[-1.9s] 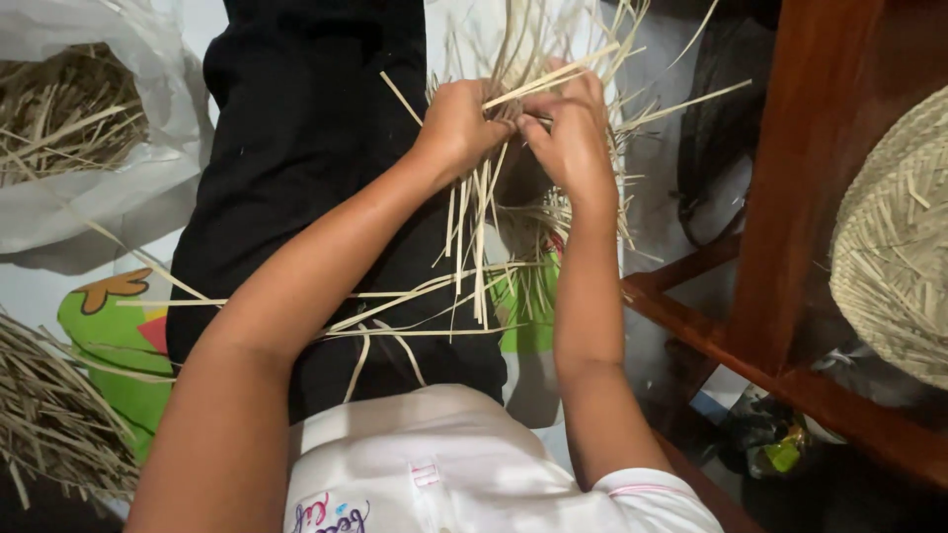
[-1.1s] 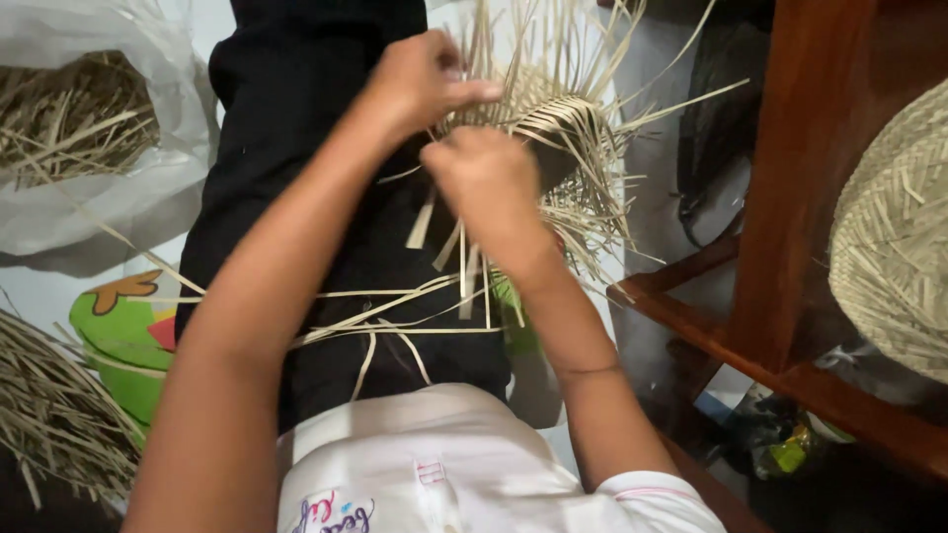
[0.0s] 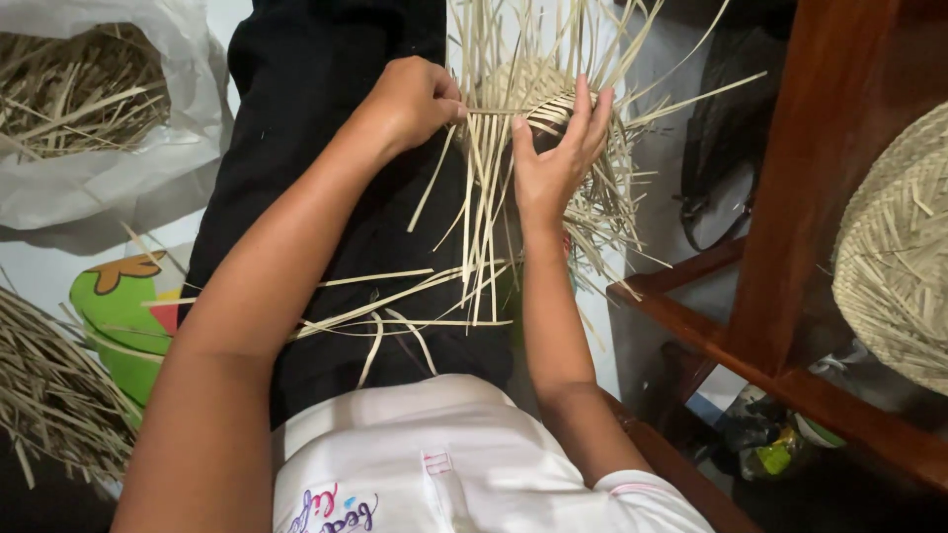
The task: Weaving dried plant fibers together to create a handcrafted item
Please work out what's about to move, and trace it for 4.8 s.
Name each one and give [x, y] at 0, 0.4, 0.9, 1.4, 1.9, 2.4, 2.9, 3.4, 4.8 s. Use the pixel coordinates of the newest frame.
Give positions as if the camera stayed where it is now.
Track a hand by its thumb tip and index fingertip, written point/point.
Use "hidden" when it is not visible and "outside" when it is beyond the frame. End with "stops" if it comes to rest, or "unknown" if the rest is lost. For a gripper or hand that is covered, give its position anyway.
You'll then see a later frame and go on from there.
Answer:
right hand: [520, 119]/[582, 79] [518, 119]/[583, 79] [508, 119]/[578, 73] [494, 117]/[568, 68] [477, 113]/[554, 62] [528, 176]/[594, 117] [498, 120]/[512, 105] [522, 116]/[515, 116] [469, 99]/[496, 100]

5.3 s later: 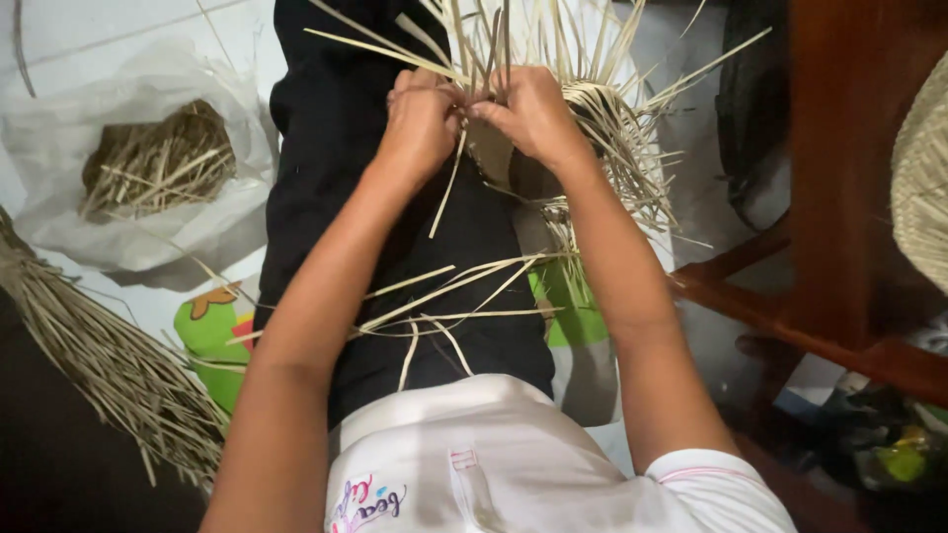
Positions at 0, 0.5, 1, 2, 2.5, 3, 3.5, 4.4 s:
left hand: [457, 114]/[467, 103] [467, 121]/[476, 122] [461, 122]/[469, 120] [470, 118]/[453, 132] [466, 116]/[463, 117] [475, 117]/[466, 124] [467, 116]/[468, 126] [478, 105]/[471, 113]
right hand: [472, 111]/[475, 103] [482, 115]/[485, 124] [465, 91]/[484, 85] [474, 104]/[482, 102] [473, 102]/[484, 99] [470, 122]/[472, 120] [478, 93]/[489, 64] [481, 96]/[491, 82]

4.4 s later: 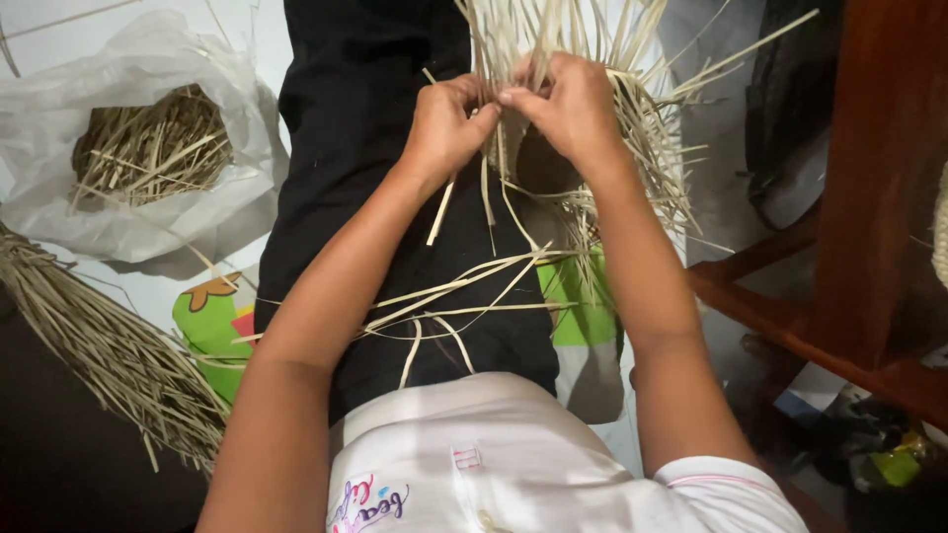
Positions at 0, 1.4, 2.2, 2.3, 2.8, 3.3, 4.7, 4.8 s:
partly woven straw basket: [557, 126] [570, 121] [582, 124] [584, 124] [590, 128] [588, 126] [582, 123] [580, 124]
left hand: [495, 103]/[487, 111] [511, 101]/[508, 111] [517, 96]/[514, 104] [518, 96]/[516, 99] [523, 97]/[522, 105] [524, 96]/[521, 101] [531, 93]/[511, 103] [521, 94]/[505, 102]
right hand: [499, 95]/[511, 81] [517, 110]/[523, 100] [535, 75]/[541, 68] [524, 94]/[537, 85] [528, 106]/[545, 111] [532, 100]/[542, 89] [543, 84]/[560, 78] [549, 71]/[561, 68]

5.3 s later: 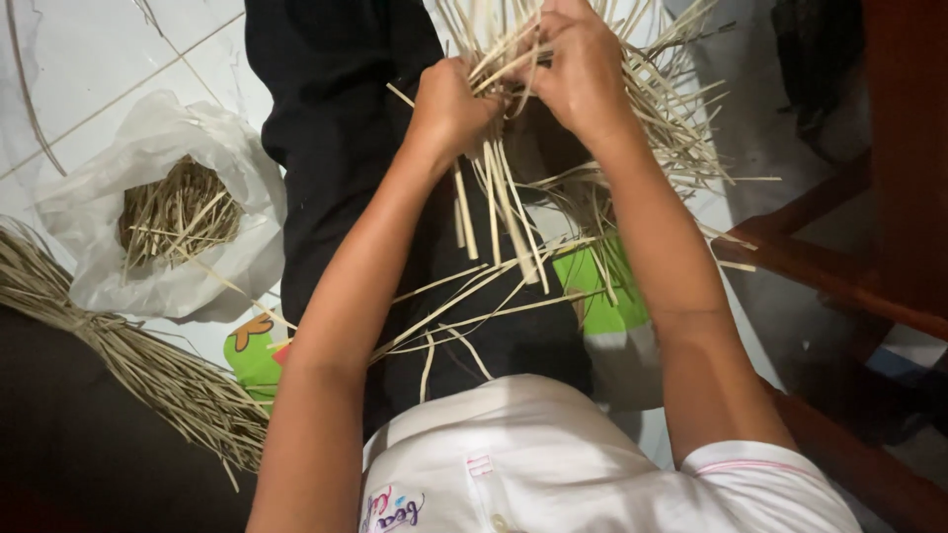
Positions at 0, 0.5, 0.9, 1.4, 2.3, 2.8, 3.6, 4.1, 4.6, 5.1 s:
partly woven straw basket: [554, 107] [560, 104] [558, 103] [563, 103] [570, 97] [558, 104] [520, 115] [516, 114] stops
left hand: [496, 96]/[490, 86] [497, 79]/[486, 90] [500, 81]/[486, 88] [505, 88]/[486, 89] [506, 81]/[483, 38] [466, 60]/[441, 47] [426, 105]/[431, 112] [424, 107]/[429, 103] [424, 105]/[430, 97] [440, 102]/[446, 99]
right hand: [506, 72]/[521, 57] [540, 147]/[521, 150] [541, 93]/[546, 94] unknown

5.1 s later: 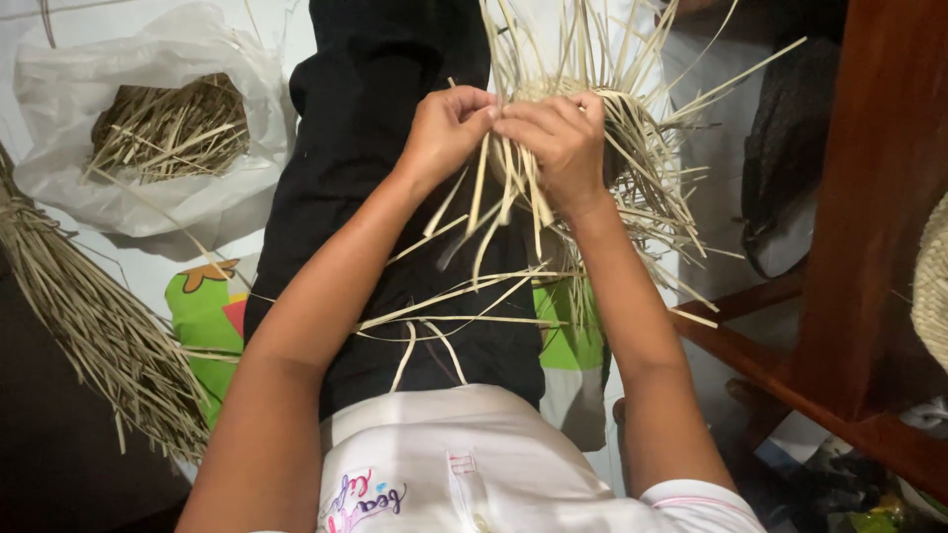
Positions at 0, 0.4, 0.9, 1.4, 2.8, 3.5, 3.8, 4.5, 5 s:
left hand: [497, 109]/[501, 109] [489, 111]/[503, 109] [485, 124]/[508, 121] [494, 108]/[496, 113] [508, 110]/[500, 117] [523, 109]/[502, 120] [518, 111]/[527, 110] [523, 106]/[510, 116] [525, 110]/[530, 109]
right hand: [494, 120]/[497, 117] [504, 101]/[510, 98] [500, 85]/[511, 87] [502, 102]/[516, 98] [519, 114]/[528, 101] [540, 120]/[530, 113] [536, 86]/[538, 89] [529, 116]/[537, 106] [539, 94]/[551, 85]

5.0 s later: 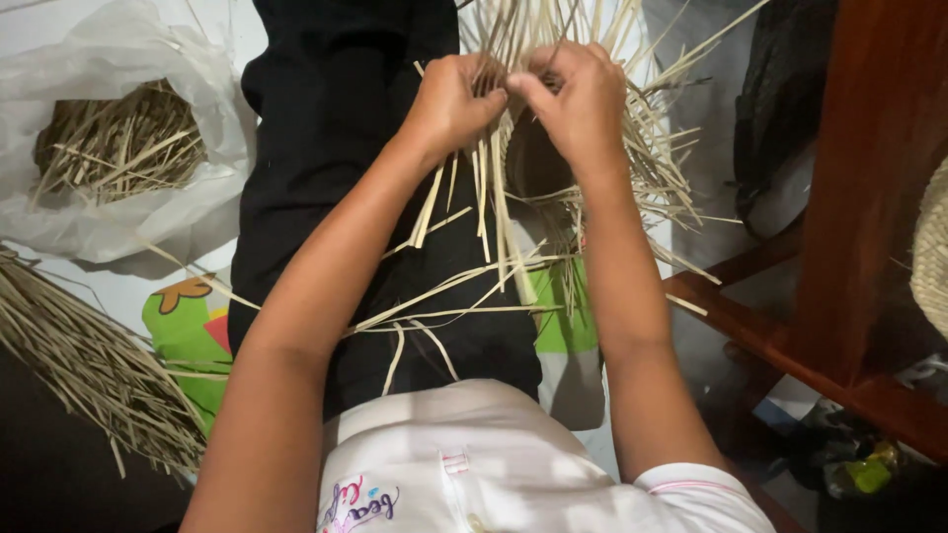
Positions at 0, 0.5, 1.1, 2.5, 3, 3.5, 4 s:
left hand: [499, 93]/[504, 91] [501, 98]/[497, 101] [516, 89]/[500, 96] [521, 95]/[508, 94] [538, 100]/[507, 96] [496, 43]/[464, 42] [476, 105]/[454, 116]
right hand: [512, 77]/[525, 65] [527, 69]/[535, 64] [530, 85]/[538, 81] [540, 90]/[551, 94] [688, 23]/[703, 27] [450, 233]/[422, 188] [443, 254]/[454, 255]

